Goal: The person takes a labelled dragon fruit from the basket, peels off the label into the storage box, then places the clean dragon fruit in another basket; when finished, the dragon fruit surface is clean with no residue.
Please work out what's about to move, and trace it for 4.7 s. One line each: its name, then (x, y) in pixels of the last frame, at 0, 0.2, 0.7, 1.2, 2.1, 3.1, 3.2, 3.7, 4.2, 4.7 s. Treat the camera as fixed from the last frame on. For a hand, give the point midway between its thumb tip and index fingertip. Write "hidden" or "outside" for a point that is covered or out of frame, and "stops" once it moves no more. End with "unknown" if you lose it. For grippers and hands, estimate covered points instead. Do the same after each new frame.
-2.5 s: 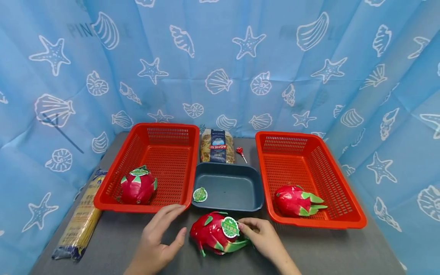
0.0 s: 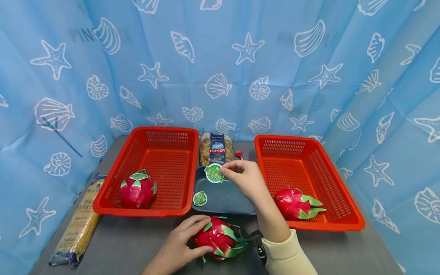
pink dragon fruit: (217, 238) (217, 238) (216, 237) (216, 238) (217, 238) (219, 238) (219, 238) (219, 237) (220, 236) (229, 226)
round green label: (214, 173) (211, 170) (209, 184) stops
left hand: (218, 234) (218, 234) (218, 233) (218, 234) (216, 230) (215, 229) (215, 229) (215, 228) (214, 224) (216, 214)
right hand: (224, 171) (221, 169) (219, 183) (217, 183) (241, 170) (332, 177) (340, 179) (362, 195) (354, 199) (354, 200)

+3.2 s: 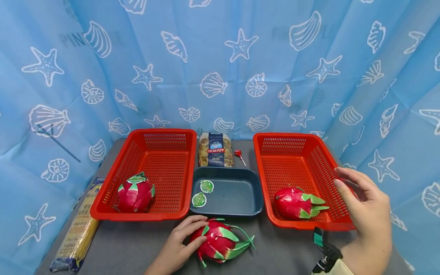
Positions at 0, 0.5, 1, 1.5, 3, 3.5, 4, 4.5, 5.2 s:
pink dragon fruit: (217, 241) (216, 241) (217, 239) (223, 230) (293, 164) (289, 173) (288, 173) (281, 173) (281, 173)
left hand: (213, 231) (213, 230) (212, 227) (212, 217) (293, 152) (288, 170) (291, 165) (285, 166) (218, 178)
right hand: (341, 177) (365, 193) (357, 197) stops

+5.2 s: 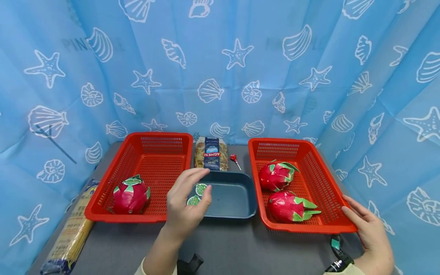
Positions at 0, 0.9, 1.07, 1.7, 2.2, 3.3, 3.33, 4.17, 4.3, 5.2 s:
left hand: (213, 178) (90, 171) (87, 175) (103, 184) stops
right hand: (347, 201) (347, 199) (347, 198) (360, 198) (359, 187) (266, 174) (263, 175) (185, 155) (173, 151) (142, 174)

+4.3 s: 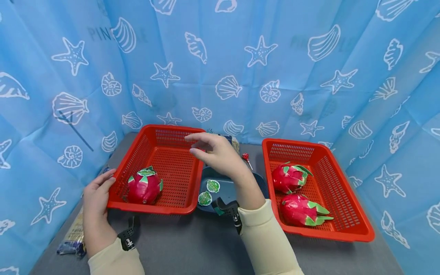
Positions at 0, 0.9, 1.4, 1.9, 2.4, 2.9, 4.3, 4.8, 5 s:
pink dragon fruit: (145, 187) (145, 187) (146, 188) (149, 186) (145, 182) (144, 168) (219, 228) (220, 239) (219, 237)
round green label: (146, 173) (146, 173) (151, 174) (159, 176) (154, 172) (154, 159) (237, 218) (233, 233) (232, 229)
right hand: (192, 146) (156, 166) (161, 175) (169, 176) (174, 177) (174, 164) (250, 222) (250, 238) (247, 235)

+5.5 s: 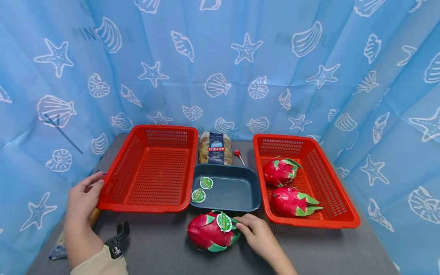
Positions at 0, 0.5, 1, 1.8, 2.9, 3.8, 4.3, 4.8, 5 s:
pink dragon fruit: (212, 232) (211, 233) (210, 233) (212, 235) (210, 236) (212, 236) (213, 240) stops
round green label: (224, 222) (224, 222) (224, 222) (224, 222) (217, 224) (216, 183) (216, 178) (214, 196) (214, 199)
left hand: (106, 176) (118, 171) (185, 210) (211, 229) (207, 225) (204, 227) (204, 232) stops
right hand: (237, 223) (237, 223) (237, 224) (238, 226) (226, 220) (225, 180) (224, 174) (221, 191) (221, 193)

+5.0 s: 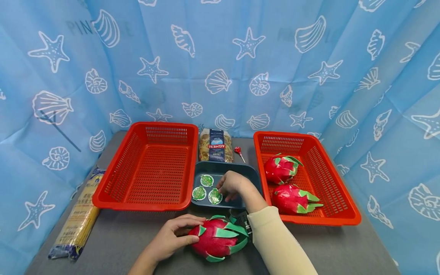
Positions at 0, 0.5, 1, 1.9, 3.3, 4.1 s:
pink dragon fruit: (215, 239) (215, 239) (214, 238) (215, 239) (301, 163) (307, 175)
left hand: (206, 229) (206, 229) (205, 228) (206, 229) (292, 152) (314, 165)
right hand: (222, 191) (223, 186) (238, 174) (331, 172) (352, 195) (353, 194)

